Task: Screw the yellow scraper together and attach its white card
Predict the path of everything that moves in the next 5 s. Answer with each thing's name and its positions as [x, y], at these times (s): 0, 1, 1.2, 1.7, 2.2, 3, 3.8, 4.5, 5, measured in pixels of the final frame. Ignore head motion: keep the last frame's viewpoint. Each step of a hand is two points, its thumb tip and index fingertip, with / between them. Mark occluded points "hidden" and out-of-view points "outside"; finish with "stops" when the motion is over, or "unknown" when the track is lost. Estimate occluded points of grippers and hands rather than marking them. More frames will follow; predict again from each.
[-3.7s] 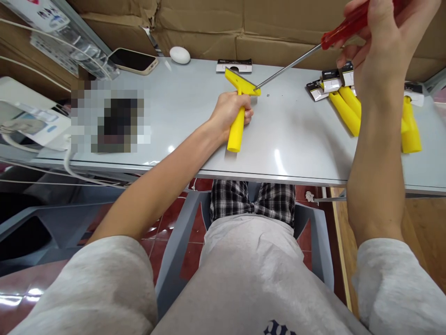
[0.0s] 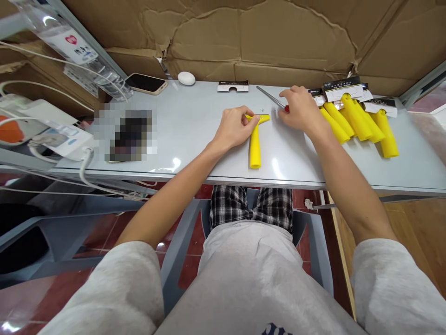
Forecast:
red-handled screwdriver: [283, 106] [273, 103] stops
left hand: [257, 118]/[254, 120] [233, 142]/[232, 128] [233, 142]/[233, 128] [232, 143]/[234, 127] [233, 143]/[232, 128] [231, 141]/[231, 131] [251, 137]/[253, 125] [256, 131]/[256, 128] [250, 121]/[249, 115]
right hand: [276, 109]/[279, 97] [272, 139]/[273, 126] [271, 140]/[274, 126] [270, 140]/[273, 126] [271, 140]/[273, 126] [274, 126]/[281, 134] [279, 116]/[275, 116] [259, 120]/[254, 114] [262, 117]/[257, 113]

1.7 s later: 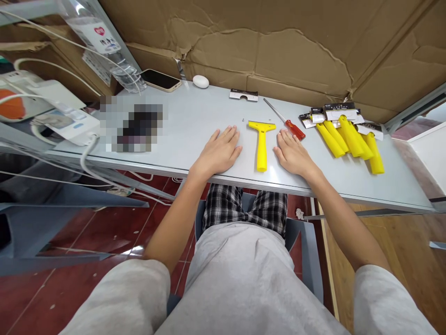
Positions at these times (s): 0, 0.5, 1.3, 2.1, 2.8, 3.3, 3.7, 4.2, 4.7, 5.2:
yellow scraper: [262, 143] [262, 143] [262, 143] [254, 143] [251, 144] [253, 150] [262, 153] stops
left hand: [239, 147]/[241, 132] [240, 146]/[239, 133] [239, 144]/[238, 135] [258, 143]/[260, 132] [263, 138]/[263, 135] [258, 128]/[257, 123] [254, 133]/[254, 129] stops
right hand: [274, 148]/[276, 135] [274, 148]/[276, 135] [278, 136]/[284, 144] [283, 127]/[279, 127] [265, 128]/[261, 122] [268, 126]/[263, 122] [272, 120]/[267, 121] [271, 123]/[268, 125] [265, 131]/[266, 131] [272, 131]/[269, 131]

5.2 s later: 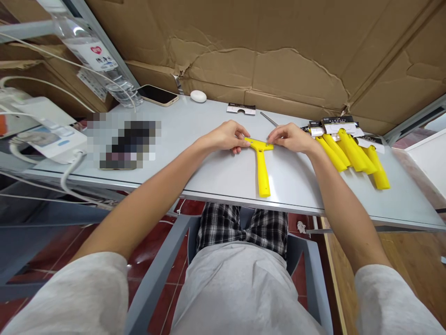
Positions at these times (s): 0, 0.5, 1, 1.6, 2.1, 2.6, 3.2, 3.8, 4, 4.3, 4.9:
small metal screw: [240, 134] [240, 134] [240, 134] [240, 134] [240, 134] [240, 134] [240, 134] [240, 135] [240, 136] [241, 136] [260, 130]
left hand: [250, 148]/[250, 140] [250, 148]/[250, 141] [251, 148]/[250, 140] [252, 149]/[250, 141] [252, 149]/[250, 141] [252, 149]/[250, 141] [235, 134]/[237, 127] [237, 134]/[240, 135] [237, 135]/[241, 133] [238, 137]/[241, 138] [271, 130]/[260, 134]
right hand: [271, 144]/[268, 144] [275, 144]/[267, 145] [274, 144]/[266, 144] [273, 145]/[266, 145] [274, 145]/[264, 145] [270, 152]/[263, 141] [267, 153]/[263, 140] [269, 151]/[263, 139] [271, 150]/[262, 138] [271, 150]/[262, 138] [256, 133]/[259, 130]

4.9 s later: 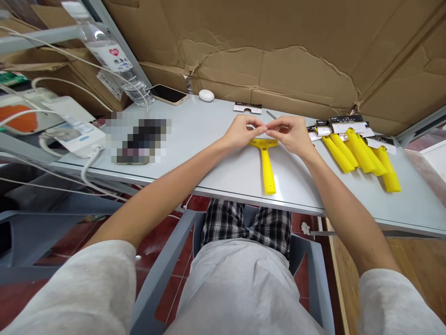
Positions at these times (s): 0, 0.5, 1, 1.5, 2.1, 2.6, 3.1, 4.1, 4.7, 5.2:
yellow scraper: [266, 163] [266, 163] [260, 157] [265, 146] [265, 147] [254, 147] [254, 141] [255, 151] stops
left hand: [276, 129]/[265, 132] [271, 129]/[266, 132] [262, 155]/[265, 142] [260, 152]/[270, 143] [259, 152]/[270, 144] [259, 141]/[267, 126] [256, 137]/[260, 123] [259, 145]/[264, 133] [262, 147]/[267, 136] [262, 146]/[267, 136]
right hand: [261, 131]/[265, 129] [272, 129]/[268, 126] [281, 137]/[274, 134] [279, 140]/[273, 138] [277, 140]/[273, 138] [278, 140]/[274, 138] [279, 139]/[274, 137] [268, 135]/[268, 132] [265, 136]/[265, 133] [268, 134]/[264, 134]

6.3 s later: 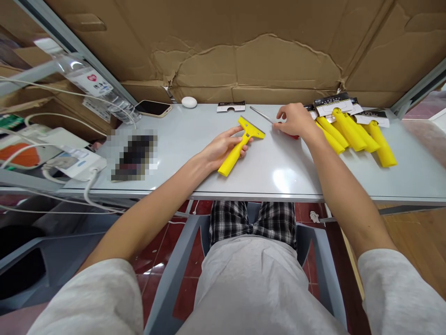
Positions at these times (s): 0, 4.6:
red-handled screwdriver: [277, 126] [280, 94]
right hand: [270, 126]/[276, 119] [292, 65]/[305, 58]

